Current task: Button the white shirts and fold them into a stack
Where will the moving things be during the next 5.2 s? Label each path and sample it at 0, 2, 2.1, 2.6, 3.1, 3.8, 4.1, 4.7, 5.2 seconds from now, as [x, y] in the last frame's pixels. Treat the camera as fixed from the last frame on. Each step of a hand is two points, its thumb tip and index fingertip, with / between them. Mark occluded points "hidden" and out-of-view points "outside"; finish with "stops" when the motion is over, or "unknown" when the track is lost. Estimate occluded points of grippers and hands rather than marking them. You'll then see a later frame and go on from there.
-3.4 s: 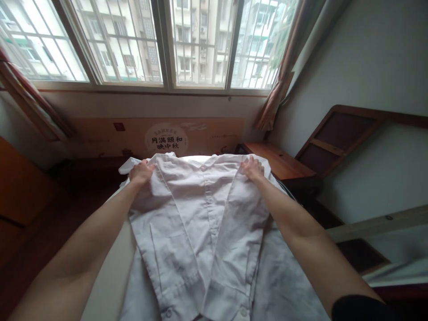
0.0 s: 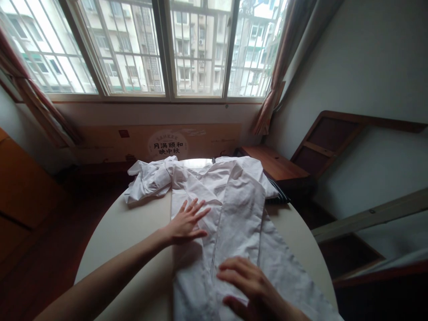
white button-up shirt: [217, 236] [210, 254] [208, 254] [203, 246] [201, 241] [200, 241] [200, 242] [202, 241] [204, 236]
left hand: [206, 234]/[210, 210] [203, 189]/[202, 184] [204, 202]/[204, 194] [187, 318]/[207, 270] [183, 180]/[188, 171] [172, 181]/[175, 181] [175, 178]/[178, 176] [188, 187]/[185, 182] [203, 183]/[207, 175]

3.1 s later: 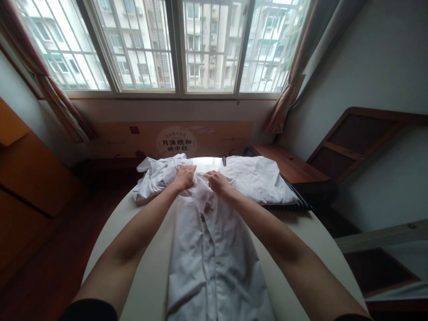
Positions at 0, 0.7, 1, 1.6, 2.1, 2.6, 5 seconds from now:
left hand: [192, 179]/[197, 170] [181, 179]/[184, 180] [184, 177]/[187, 175] [198, 187]/[194, 181] [213, 183]/[218, 175] [215, 178]/[215, 179] [168, 265]/[177, 279]
right hand: [210, 183]/[204, 179] [195, 184]/[198, 181] [199, 181]/[199, 180] [200, 186]/[200, 187] [230, 183]/[224, 176] [230, 184]/[222, 175] [292, 269]/[274, 273]

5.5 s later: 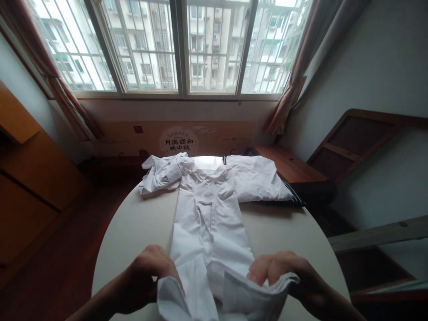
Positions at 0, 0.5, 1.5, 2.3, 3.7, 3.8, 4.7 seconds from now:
white button-up shirt: [211, 241] [209, 245] [207, 224] [204, 223] [205, 219] [204, 220] [199, 226]
left hand: [183, 284]/[179, 297] [165, 271]/[158, 286] [201, 197]/[198, 187] [194, 192]/[188, 182] [189, 180]/[189, 179] [186, 173]/[186, 171] [175, 219]/[166, 218]
right hand: [275, 277]/[262, 287] [292, 302]/[282, 310] [205, 196]/[210, 186] [212, 196]/[220, 185] [170, 284]/[163, 249] [173, 273]/[165, 246] [175, 179]/[177, 180]

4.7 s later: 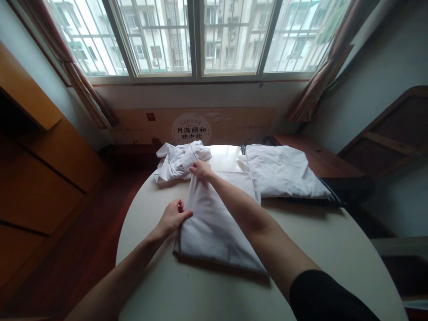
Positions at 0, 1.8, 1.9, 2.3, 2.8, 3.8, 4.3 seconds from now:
white button-up shirt: [217, 221] [274, 190] [279, 180] [293, 152] [288, 165] stops
white button-up shirt: [178, 161] [178, 161] [178, 161] [178, 161] [178, 161] [184, 163] [213, 197]
left hand: [193, 212]/[184, 210] [215, 179]/[217, 177] [220, 170]/[221, 169] [265, 165]/[251, 154] [268, 182]/[256, 166] [206, 170]/[201, 165] [226, 252]/[235, 230]
right hand: [190, 170]/[193, 171] [313, 184]/[302, 176] [321, 174]/[309, 166] [319, 164]/[318, 156] [308, 169]/[319, 158] [267, 173]/[270, 166] [231, 190]/[240, 174]

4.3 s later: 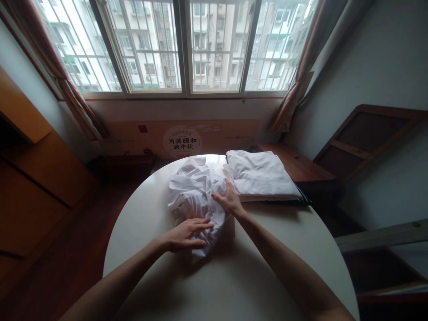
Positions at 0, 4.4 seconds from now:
white button-up shirt: [198, 202] [221, 220]
left hand: [207, 247]/[216, 228] [157, 156]/[151, 156]
right hand: [214, 195]/[222, 180] [291, 157]/[294, 156]

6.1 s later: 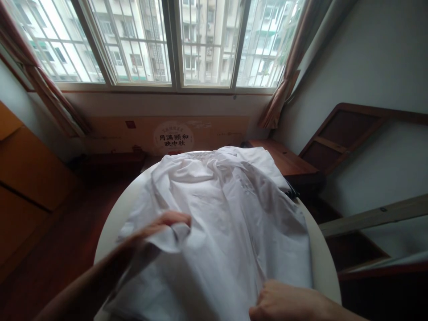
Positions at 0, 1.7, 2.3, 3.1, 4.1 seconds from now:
white button-up shirt: [211, 232] [206, 218] [214, 219] [210, 215] [215, 224]
left hand: [196, 246]/[189, 252] [173, 162]/[173, 150] [168, 159]/[166, 156] [180, 148]/[177, 145] [182, 170]/[177, 164]
right hand: outside [224, 155]/[227, 157] [239, 147]/[237, 144] [230, 141]/[233, 133] [185, 242]/[193, 215]

